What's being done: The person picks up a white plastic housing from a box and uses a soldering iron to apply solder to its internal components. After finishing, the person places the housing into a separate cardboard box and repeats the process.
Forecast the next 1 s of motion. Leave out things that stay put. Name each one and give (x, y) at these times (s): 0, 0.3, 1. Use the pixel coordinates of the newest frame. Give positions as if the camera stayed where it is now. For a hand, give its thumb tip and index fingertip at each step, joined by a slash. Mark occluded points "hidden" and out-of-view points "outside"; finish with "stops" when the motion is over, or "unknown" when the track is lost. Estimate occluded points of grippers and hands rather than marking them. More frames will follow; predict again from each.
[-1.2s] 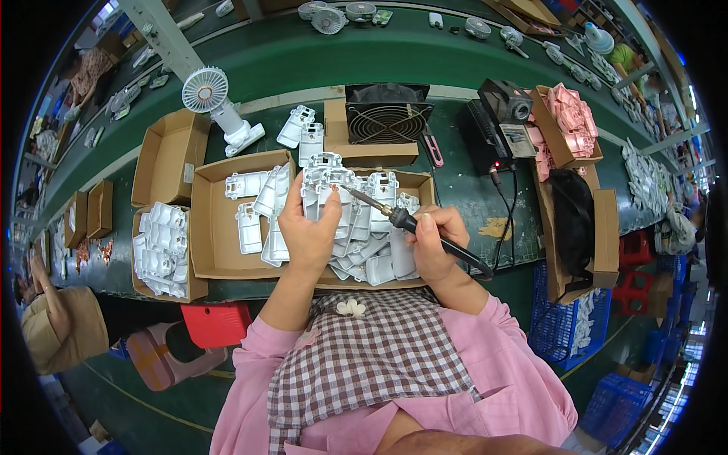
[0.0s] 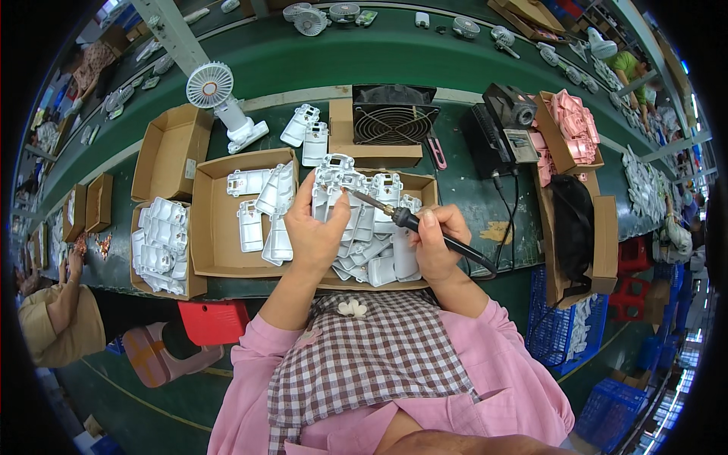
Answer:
white plastic housing: (329, 198) (329, 198) (375, 228)
right hand: (425, 215)/(424, 223) (424, 215)/(423, 223) (442, 221)/(437, 225)

